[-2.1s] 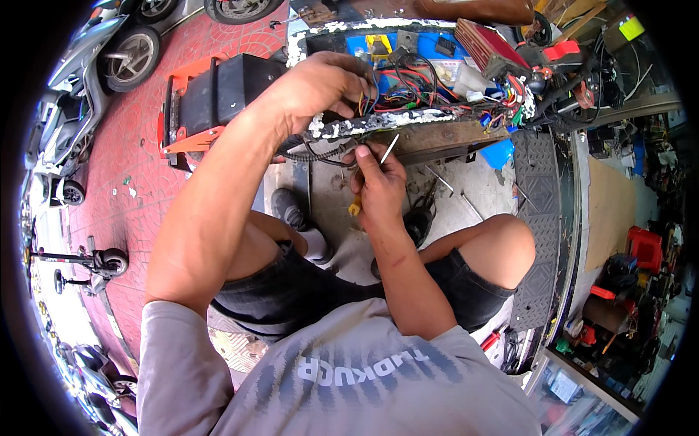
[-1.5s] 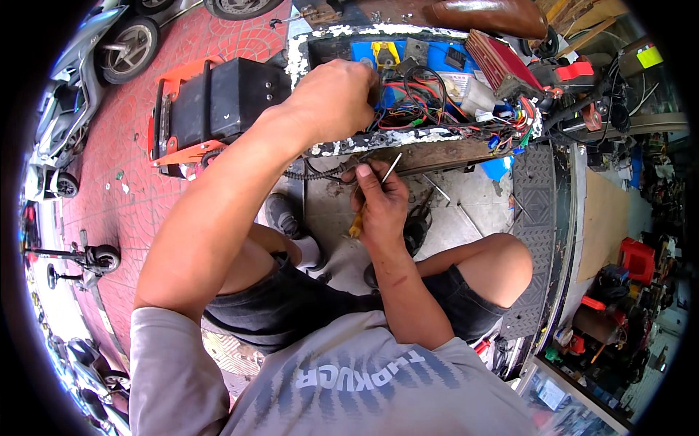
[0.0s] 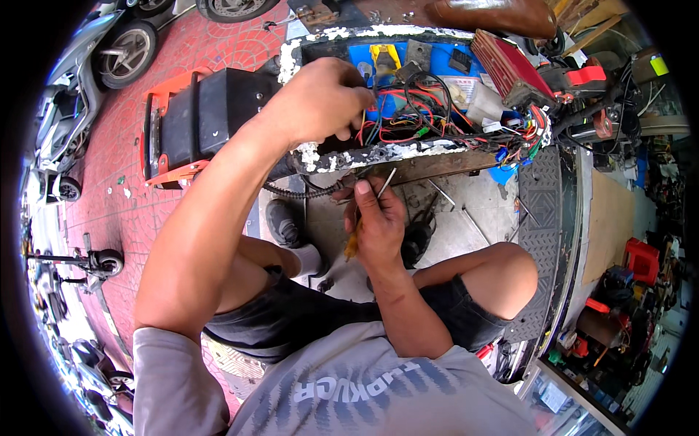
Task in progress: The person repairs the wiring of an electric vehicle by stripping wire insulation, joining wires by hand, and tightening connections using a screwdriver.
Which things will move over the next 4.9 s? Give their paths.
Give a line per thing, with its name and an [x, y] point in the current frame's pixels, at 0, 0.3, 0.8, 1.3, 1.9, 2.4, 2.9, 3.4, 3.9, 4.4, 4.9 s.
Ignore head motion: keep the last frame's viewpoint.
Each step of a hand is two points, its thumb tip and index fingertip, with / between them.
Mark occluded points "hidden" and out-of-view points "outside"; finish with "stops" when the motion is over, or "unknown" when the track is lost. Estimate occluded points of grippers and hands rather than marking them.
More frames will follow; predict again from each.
yellow-handled screwdriver: [369, 214] [369, 213] [372, 212] [374, 206] [380, 206] [374, 201] [367, 210] [368, 206] [394, 217] [412, 115] [403, 116]
black cable with colored wire ends: [365, 113] [380, 104] [371, 98] [368, 93] [363, 100] [356, 94] [355, 89] [354, 85] [358, 100] [373, 105] [370, 104]
left hand: [370, 104]/[361, 106] [399, 107]/[363, 105] [393, 96]/[346, 100] [393, 88]/[346, 95] [373, 96]/[345, 97] [373, 85]/[339, 84] [367, 73]/[340, 82] [363, 62]/[341, 73] [356, 97]/[341, 88] [355, 119]/[357, 112] [360, 116]/[354, 109]
right hand: [362, 182]/[351, 192] [362, 181]/[351, 193] [368, 176]/[357, 189] [365, 172]/[356, 179] [375, 174]/[357, 183] [370, 169]/[353, 177] [359, 177]/[347, 183] [361, 175]/[355, 184] [372, 186]/[373, 177] [395, 113]/[384, 107] [378, 115]/[382, 105]

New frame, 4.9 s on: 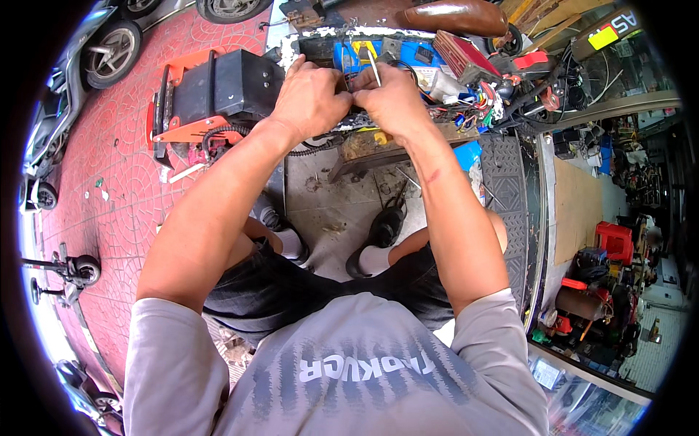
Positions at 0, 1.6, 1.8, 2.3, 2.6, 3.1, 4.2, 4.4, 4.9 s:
yellow-handled screwdriver: [378, 96] [388, 116] [393, 116] [389, 103] [396, 102] [396, 97] [400, 101] [387, 152] [373, 156]
black cable with colored wire ends: [352, 87] [357, 95] [357, 96] [354, 90] [361, 85] [364, 76] [349, 73] stops
left hand: [344, 95]/[337, 92] [339, 99]/[340, 88] [341, 96]/[344, 86] [339, 87]/[339, 81] [350, 79]/[349, 75] [357, 57]/[363, 77] [350, 84]/[328, 76] [353, 82]/[331, 78] [350, 84]/[343, 82]
right hand: [359, 95]/[361, 88] [361, 101]/[361, 94] [366, 100]/[365, 89] [355, 102]/[354, 98] [365, 99]/[362, 96] [363, 89]/[359, 88] [366, 72]/[372, 78] [360, 126]/[359, 130] [351, 133]/[347, 136]

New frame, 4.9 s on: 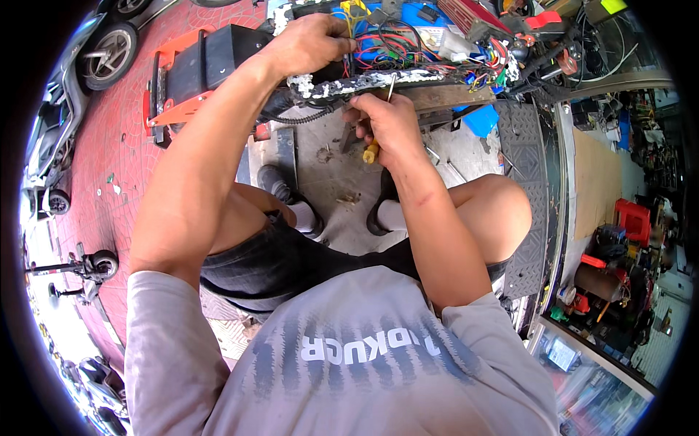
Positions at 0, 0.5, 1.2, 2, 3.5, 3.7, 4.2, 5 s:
yellow-handled screwdriver: [381, 120] [393, 130] [382, 127] [402, 62] [403, 39] [403, 43] [401, 52] [418, 59]
black cable with colored wire ends: [351, 39] [355, 44] [356, 45] [356, 40] [359, 40] [360, 39] [362, 41] [359, 55]
left hand: [351, 48]/[345, 47] [350, 54]/[346, 46] [346, 49]/[345, 40] [337, 54]/[342, 50] [353, 55]/[353, 43] [352, 53]/[354, 44] [356, 39]/[349, 42] [360, 127]/[364, 130]
right hand: [355, 96]/[353, 101] [363, 104]/[362, 106] [355, 97]/[352, 107] [374, 48]/[372, 47] [364, 33]/[371, 43] [369, 41]/[375, 48] [368, 54]/[378, 53] [362, 41]/[370, 42]

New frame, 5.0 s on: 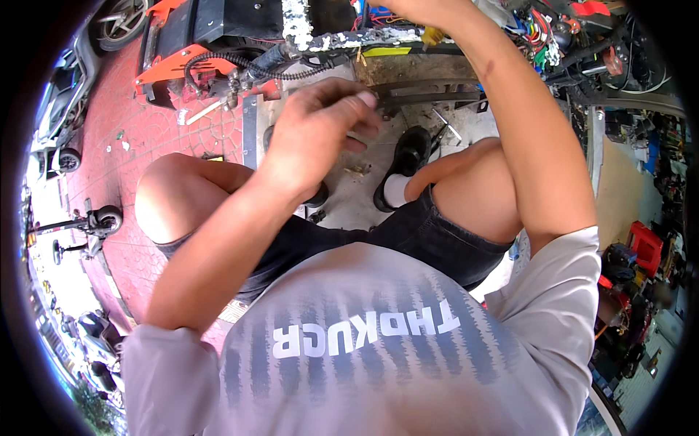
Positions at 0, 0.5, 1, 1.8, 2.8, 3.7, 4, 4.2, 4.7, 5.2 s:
yellow-handled screwdriver: [436, 20] [413, 20] [430, 13] [427, 12] [417, 7] [418, 3] [417, 3] [415, 1] [409, 11] [426, 18]
black cable with colored wire ends: [365, 11] [346, 18] [355, 8] [359, 12] [361, 10] [368, 11] [369, 10] [367, 9] [366, 12] [361, 17]
left hand: [358, 89]/[364, 93] [344, 62]/[350, 65] [349, 61]/[354, 67] [347, 61]/[355, 62] [356, 67]/[361, 70] [367, 72]/[377, 81] [368, 70]/[380, 82] [369, 69]/[382, 80] [370, 66]/[381, 79] [359, 56]/[357, 58]
right hand: outside outside outside/[374, 5] outside/[381, 7] [376, 10]/[381, 11] [378, 15]/[381, 15] [376, 15]/[381, 16] [372, 12]/[379, 15] [379, 5]/[383, 1] [370, 4]/[369, 7]

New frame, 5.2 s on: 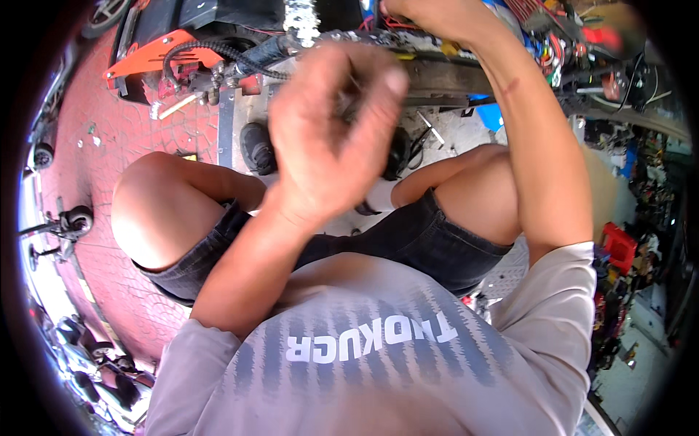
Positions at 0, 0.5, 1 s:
yellow-handled screwdriver: [449, 27] [430, 24] [410, 22]
left hand: [388, 63]/[381, 64] outside outside
right hand: [391, 1]/[389, 5] outside outside

